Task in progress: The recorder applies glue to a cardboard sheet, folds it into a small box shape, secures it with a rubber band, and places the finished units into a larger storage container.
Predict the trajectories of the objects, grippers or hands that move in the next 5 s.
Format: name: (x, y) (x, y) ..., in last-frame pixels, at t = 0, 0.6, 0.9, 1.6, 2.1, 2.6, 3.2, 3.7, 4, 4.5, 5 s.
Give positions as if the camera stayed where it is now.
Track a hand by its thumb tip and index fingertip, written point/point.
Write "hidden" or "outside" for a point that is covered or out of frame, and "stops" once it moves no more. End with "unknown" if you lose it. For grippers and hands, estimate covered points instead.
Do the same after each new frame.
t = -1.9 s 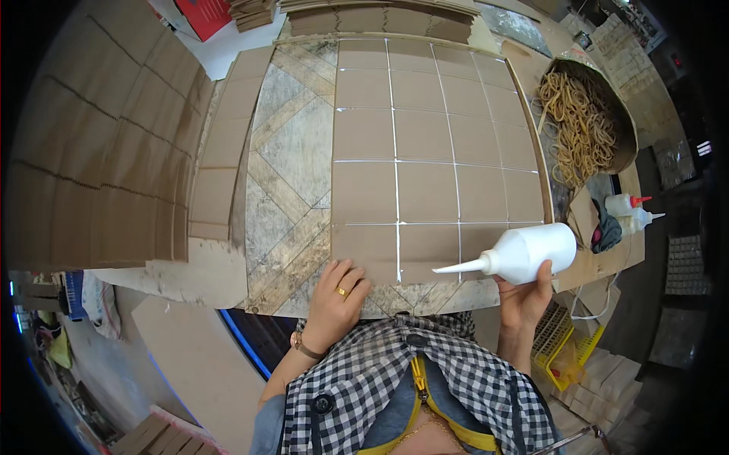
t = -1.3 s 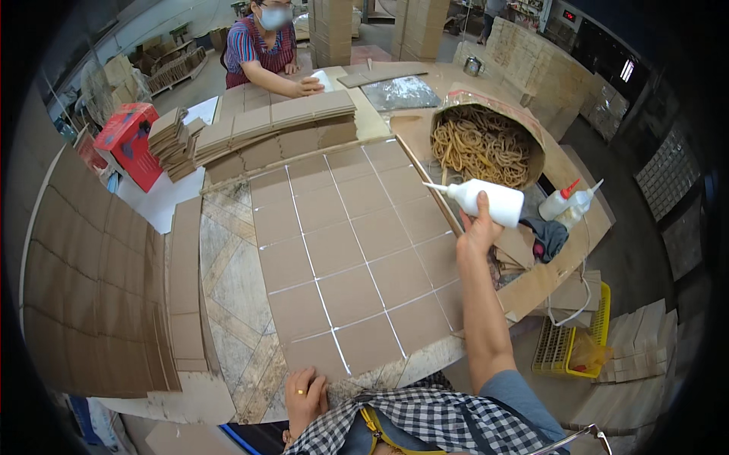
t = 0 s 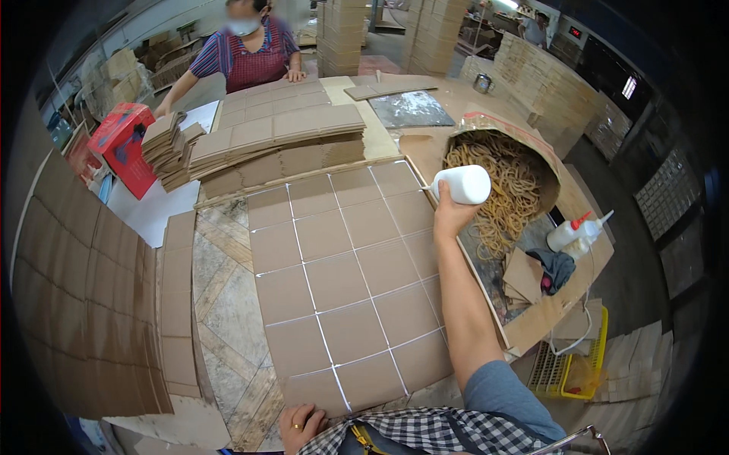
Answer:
large white glue bottle: (462, 185) (515, 283) (534, 328) (578, 348) (548, 221) (531, 212) (552, 225) (556, 236) stops
left hand: (326, 423)/(320, 415) (321, 417)/(319, 410) (318, 417)/(318, 410) (314, 415)/(314, 409) (314, 417)/(309, 411) (306, 418)/(294, 414) (307, 419)/(294, 415) (290, 426)/(279, 423) outside outside outside
right hand: (441, 180)/(479, 186) (497, 280)/(523, 272) (518, 326)/(539, 316) (586, 352)/(581, 339) (557, 227)/(548, 214) (534, 223)/(528, 210) (556, 230)/(546, 220) (553, 277)/(544, 285) (436, 405)/(431, 412) (459, 400)/(460, 403) (484, 394)/(484, 391)

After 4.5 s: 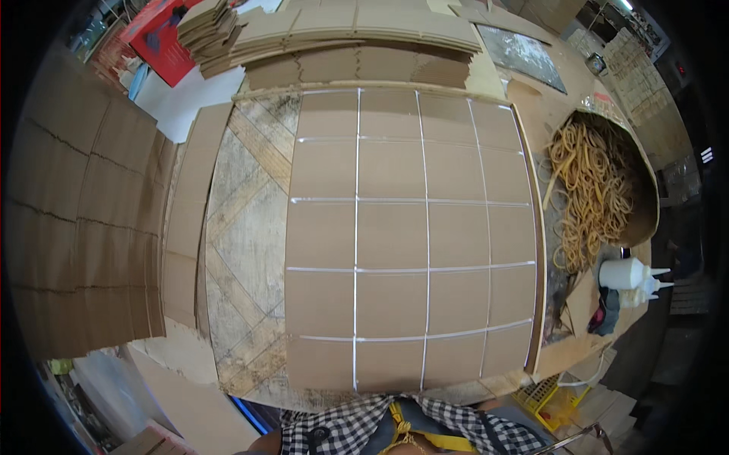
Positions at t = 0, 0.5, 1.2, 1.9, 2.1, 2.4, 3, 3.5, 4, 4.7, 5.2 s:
creased cardboard box strip: (419, 364) (419, 364) (419, 364) (394, 362) (391, 362) (391, 359) (385, 363) (388, 378) (422, 372) (459, 385) (452, 391)
small cardboard square: (582, 300) (582, 300) (582, 290) (391, 351) (384, 352) (384, 349) (373, 347) (375, 346) (400, 363) (460, 368) (441, 373)
left hand: (295, 416)/(293, 422) (301, 405)/(294, 409) (332, 378)/(312, 375) (309, 370)/(310, 356) (311, 370)/(312, 357) (313, 370)/(316, 357) (322, 377)/(318, 363) (369, 393)/(345, 342) (337, 396)/(357, 356) (404, 378)/(422, 334) (395, 391)/(389, 324)
right hand: (456, 379)/(456, 382) (485, 396)/(487, 392) (596, 297)/(601, 289) (427, 363)/(415, 358) (420, 362)/(403, 357) (424, 363)/(409, 355) (412, 357)/(397, 350) (397, 340)/(390, 331) (497, 392)/(515, 379) (476, 415)/(503, 412) (439, 421)/(469, 404)

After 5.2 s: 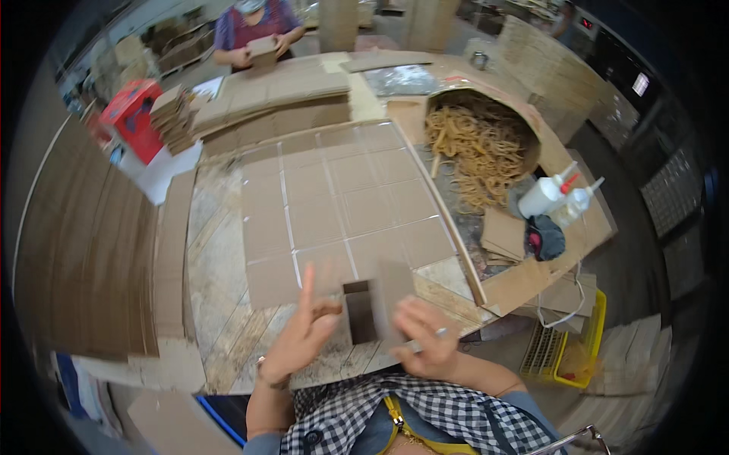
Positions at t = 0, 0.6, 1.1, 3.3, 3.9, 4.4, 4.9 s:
creased cardboard box strip: (378, 307) (381, 303) (367, 320) (369, 318) (383, 340) (383, 340) (375, 330)
small cardboard square: (357, 287) hidden hidden (356, 321) (374, 330) stops
tan rubber band: hidden (467, 203) (339, 290) (319, 340) hidden hidden hidden
tan rubber band: hidden hidden hidden hidden (459, 202) (387, 324) (383, 356)
left hand: (335, 322)/(317, 275) (351, 327)/(347, 298) (347, 299)/(345, 291) (323, 323)/(310, 296) (313, 316)/(308, 299) (373, 329)/(374, 314) (335, 356)/(333, 305)
right hand: (387, 346)/(398, 315) (461, 211)/(465, 212) (347, 294)/(349, 288) (402, 332)/(402, 308) (460, 211)/(461, 207) (393, 330)/(394, 316) (431, 329)/(415, 294)

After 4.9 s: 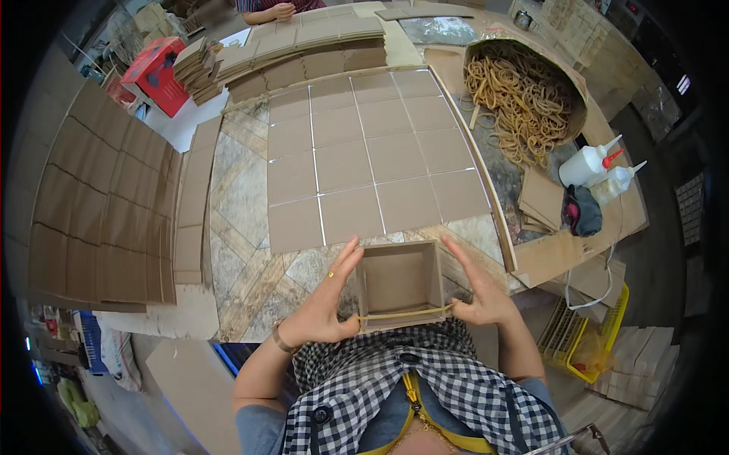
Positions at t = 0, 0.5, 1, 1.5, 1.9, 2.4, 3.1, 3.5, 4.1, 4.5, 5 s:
creased cardboard box strip: (400, 284) (399, 289) (375, 307) (346, 283) (237, 338) (217, 417) (176, 370) (177, 368) (159, 374) (150, 373) (149, 373)
small cardboard square: (399, 280) (397, 286) (375, 303) hidden hidden hidden hidden hidden hidden hidden hidden
tan rubber band: hidden hidden hidden hidden hidden hidden (193, 358) (194, 355) (173, 361) (163, 361) (163, 365)
tan rubber band: (404, 314) (400, 328) hidden hidden hidden hidden (181, 359) (182, 357) (163, 364) (154, 362) (153, 367)
left hand: (353, 308)/(357, 252) (352, 268)/(365, 249) (340, 298)/(326, 257) (386, 322)/(364, 293) (235, 371)/(226, 354) (222, 410)/(217, 409) (186, 364)/(184, 366) (191, 366)/(187, 366) (166, 372)/(165, 371) (155, 370)/(155, 370) (230, 363)/(217, 357)
right hand: (458, 291)/(447, 250) (437, 241)/(425, 222) (420, 247)/(395, 252) (381, 251)/(368, 249) (318, 300)/(314, 287) (323, 309)/(311, 300) (347, 294)/(339, 282) (328, 305)/(316, 294) (269, 344)/(247, 342) (272, 333)/(258, 331) (263, 340)/(249, 334)

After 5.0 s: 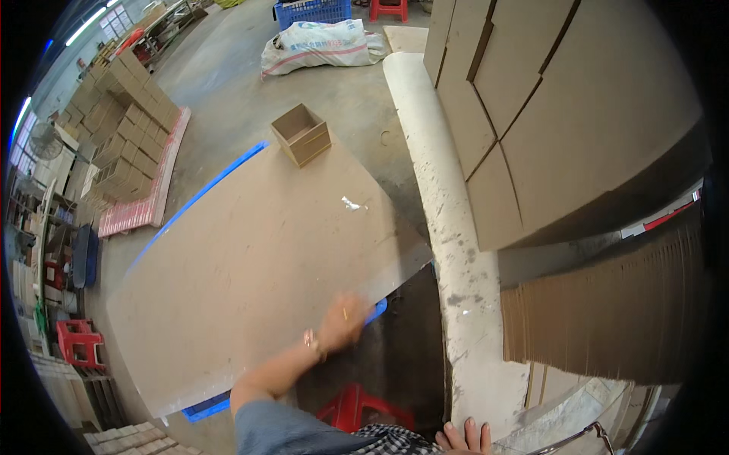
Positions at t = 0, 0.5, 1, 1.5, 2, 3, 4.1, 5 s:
blue crate topped with cardboard sheet: (256, 273) (253, 287) (236, 298) (263, 343) (257, 336) (239, 363) (275, 333) hidden
left hand: (353, 314)/(363, 302) (278, 375)/(274, 366) (284, 386)/(284, 380) (314, 424)/(312, 421) (293, 427)/(291, 421) (293, 439)/(292, 428) (261, 414)/(261, 402) outside
right hand: (433, 450)/(439, 429) (438, 448)/(442, 436) (443, 442)/(444, 437) (448, 436)/(448, 433) (457, 429)/(456, 429) (464, 429)/(459, 428) outside unknown

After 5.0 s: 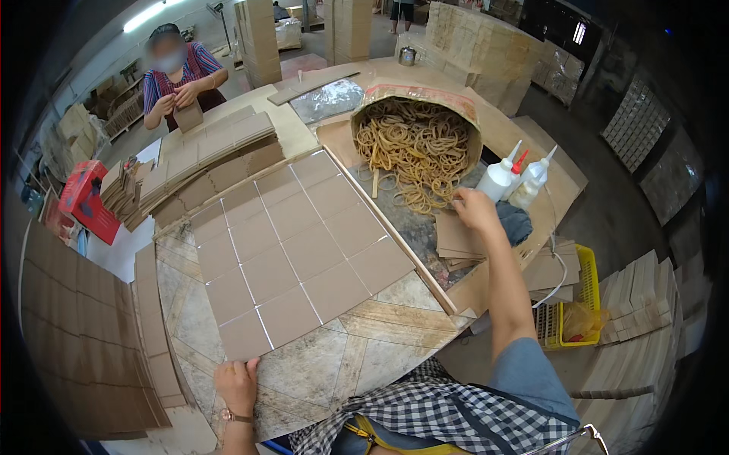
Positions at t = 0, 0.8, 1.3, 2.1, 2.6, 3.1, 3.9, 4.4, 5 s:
creased cardboard box strip: (313, 301) (301, 363) (322, 391) (302, 408) (302, 412) (303, 414) (351, 386) (330, 326) (310, 336)
small cardboard square: (458, 233) (436, 230) (259, 392) (246, 436) (235, 427) (238, 426) (299, 397) (281, 353) hidden
left hand: (254, 363)/(241, 365) (250, 420)/(255, 411) (275, 436)/(283, 426) (276, 434)/(276, 424) (298, 430)/(243, 422) (290, 433)/(240, 412) (297, 420)/(279, 386) (302, 358)/(279, 323) (296, 368)/(285, 342)
right hand: (454, 210)/(457, 200) (463, 224)/(454, 215) (326, 351)/(302, 350) (304, 405)/(283, 406) (281, 387)/(276, 385) (286, 390)/(278, 389) (428, 367)/(425, 359) (362, 331)/(357, 310) (357, 313)/(347, 297)

